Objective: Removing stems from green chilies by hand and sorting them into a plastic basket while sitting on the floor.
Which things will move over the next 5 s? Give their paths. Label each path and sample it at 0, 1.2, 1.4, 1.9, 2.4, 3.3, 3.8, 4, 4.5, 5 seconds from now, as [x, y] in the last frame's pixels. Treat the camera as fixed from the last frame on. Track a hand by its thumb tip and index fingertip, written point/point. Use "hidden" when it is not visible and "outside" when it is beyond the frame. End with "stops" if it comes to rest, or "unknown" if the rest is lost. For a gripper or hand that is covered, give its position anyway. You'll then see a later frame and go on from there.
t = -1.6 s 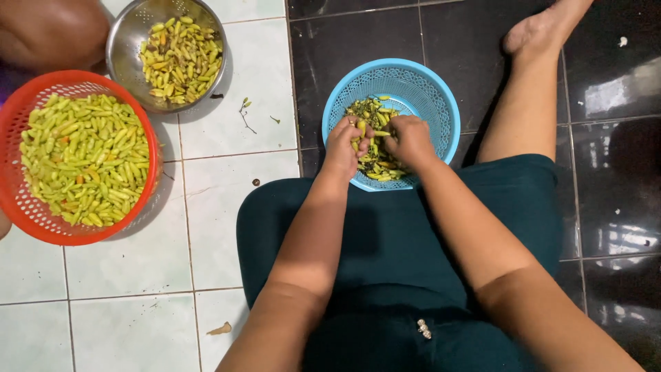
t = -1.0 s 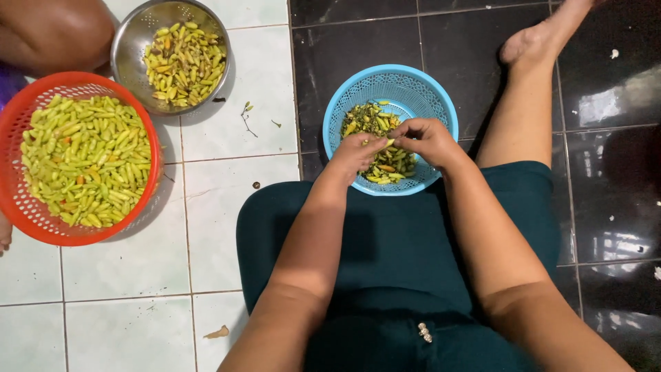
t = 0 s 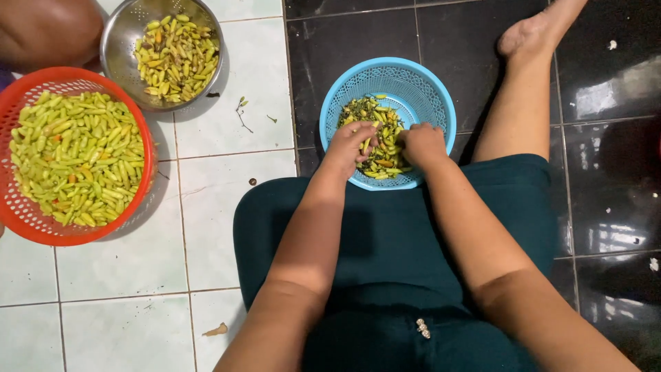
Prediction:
handful of green chilies: [362, 136] [353, 129] [353, 130] [354, 130] [355, 127] [50, 177] hidden hidden hidden hidden
left hand: [375, 127]/[374, 125] [362, 124]/[361, 130] [350, 118]/[356, 123] [360, 122]/[362, 123] [370, 127]/[372, 127] [47, 164]/[48, 163] [50, 179]/[49, 177] [29, 174]/[20, 172] [49, 132]/[49, 129] [354, 123]/[355, 115]
right hand: [407, 150]/[402, 141] [402, 128]/[410, 129] [375, 144]/[381, 135] [385, 136]/[385, 128] [389, 121]/[388, 121] [533, 20]/[525, 22] outside/[539, 8] outside outside outside

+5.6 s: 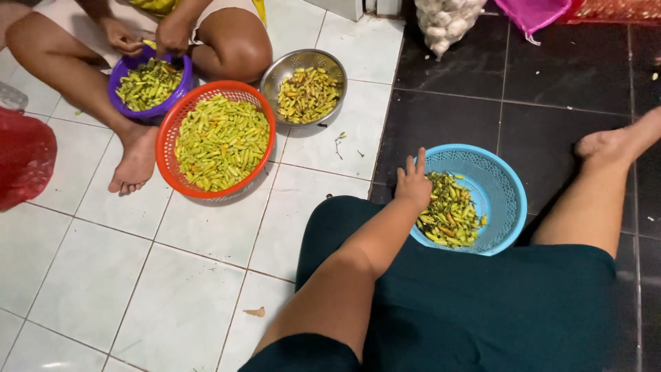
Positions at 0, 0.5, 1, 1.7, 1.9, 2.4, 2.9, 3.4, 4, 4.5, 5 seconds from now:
handful of green chilies: hidden hidden hidden [436, 194] [436, 196] [423, 190] [422, 197] [423, 197] [418, 197] [426, 204] [421, 199]
left hand: [419, 192]/[418, 189] [426, 194]/[424, 193] [440, 197]/[438, 189] [435, 195]/[436, 192] [434, 197]/[433, 195] [417, 190]/[428, 188] [437, 201]/[435, 202] [437, 198]/[434, 201] [424, 188]/[424, 191] [444, 210]/[442, 208] [439, 202]/[438, 204]
right hand: outside/[622, 121] [648, 110]/[588, 137] [645, 147]/[640, 138] [448, 193]/[452, 200] [447, 193]/[453, 204] [433, 220]/[435, 213] [446, 206]/[450, 205] [443, 202]/[449, 206] [443, 236]/[446, 232] [454, 208]/[452, 213] [456, 207]/[457, 208]

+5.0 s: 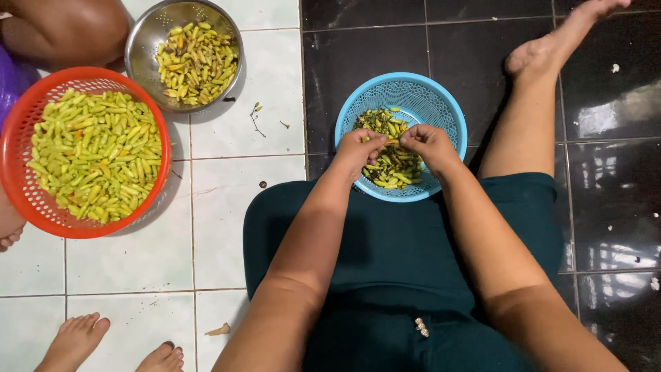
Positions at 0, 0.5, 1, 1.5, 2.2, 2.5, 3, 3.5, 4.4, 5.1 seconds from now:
handful of green chilies: [365, 138] [318, 131] [261, 123] [350, 141] [360, 140] [365, 144] [363, 144] [357, 148] [365, 146] [363, 139]
orange-brown chili: [390, 142] [352, 114] [281, 107] [198, 100] stops
left hand: [384, 138]/[383, 139] [343, 114]/[341, 115] [250, 94]/[251, 108] [371, 140]/[366, 126] [381, 140]/[377, 139] [385, 144]/[382, 148] [373, 132]/[374, 138] [370, 139]/[372, 137] [368, 148]/[366, 145] [376, 141]/[374, 143]
right hand: [402, 140]/[404, 141] [421, 127]/[422, 130] [369, 155]/[370, 148] [386, 136]/[385, 139] [396, 136]/[394, 139] [397, 135]/[400, 143] [384, 157]/[385, 151] [395, 149]/[392, 144] [388, 148]/[395, 148] [395, 146]/[396, 149]

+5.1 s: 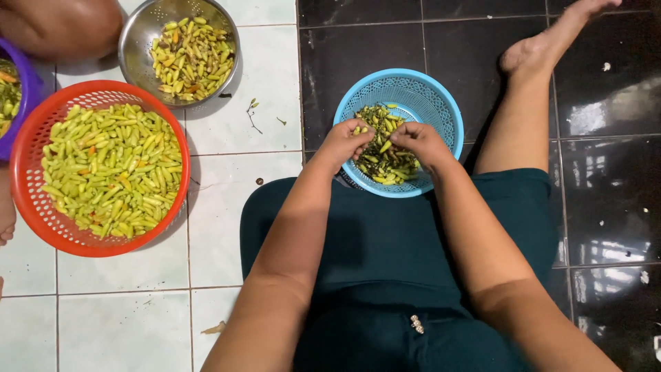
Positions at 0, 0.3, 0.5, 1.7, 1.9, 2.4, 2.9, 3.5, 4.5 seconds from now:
handful of green chilies: [359, 130] [369, 138] [368, 137] [361, 133] [358, 130] [363, 133] [364, 148] [368, 142] [367, 136]
left hand: [372, 132]/[370, 134] [382, 144]/[377, 145] [381, 138]/[376, 145] [372, 133]/[373, 136] [370, 128]/[370, 135] [379, 131]/[376, 140] [376, 141]/[379, 135] [382, 147]/[382, 147] [385, 141]/[380, 140]
right hand: [391, 138]/[392, 140] [386, 134]/[395, 144] [384, 131]/[395, 143] [387, 135]/[387, 136] [384, 142]/[387, 135] [393, 131]/[396, 137] [403, 167]/[408, 162] [398, 169]/[400, 163] [396, 138]/[401, 143]

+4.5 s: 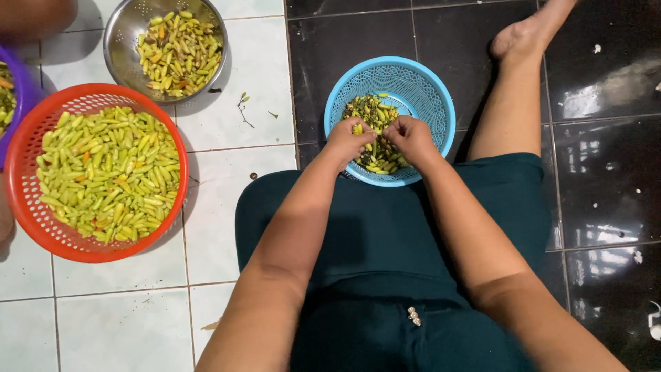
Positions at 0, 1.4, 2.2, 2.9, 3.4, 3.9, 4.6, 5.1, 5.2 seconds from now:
handful of green chilies: hidden hidden hidden hidden hidden [370, 126] [348, 129] [342, 126] [343, 129]
left hand: [375, 135]/[371, 134] [374, 136]/[370, 136] [130, 160]/[105, 166] [376, 143]/[374, 134] [353, 115]/[354, 110] [373, 131]/[371, 122] [350, 132]/[347, 127] [356, 128]/[353, 126] [357, 129]/[354, 127]
right hand: [387, 131]/[392, 136] [385, 127]/[391, 132] [378, 171]/[375, 161] [382, 133]/[381, 133] [368, 161]/[361, 154] [374, 132]/[376, 124] [357, 130]/[359, 129] [386, 117]/[389, 119] [395, 125]/[398, 122]

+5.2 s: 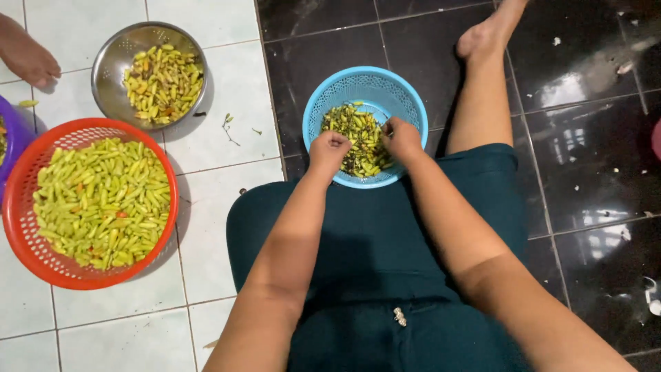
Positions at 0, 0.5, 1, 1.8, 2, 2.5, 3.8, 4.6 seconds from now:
handful of green chilies: [335, 143] [347, 153] [351, 153] [340, 144] [351, 146] [348, 153] [354, 150] [351, 148]
left hand: [348, 141]/[346, 140] [350, 146]/[357, 144] [359, 144]/[359, 151] [351, 141]/[353, 147] [350, 140]/[351, 141] [353, 141]/[354, 142] [355, 135]/[362, 144] [365, 148]/[363, 149]
right hand: [385, 136]/[387, 133] [374, 170]/[379, 167] [366, 150]/[368, 142] [386, 135]/[390, 137] [379, 158]/[379, 153] [380, 157]/[383, 152] [380, 154]/[381, 147] [375, 144]/[375, 138]

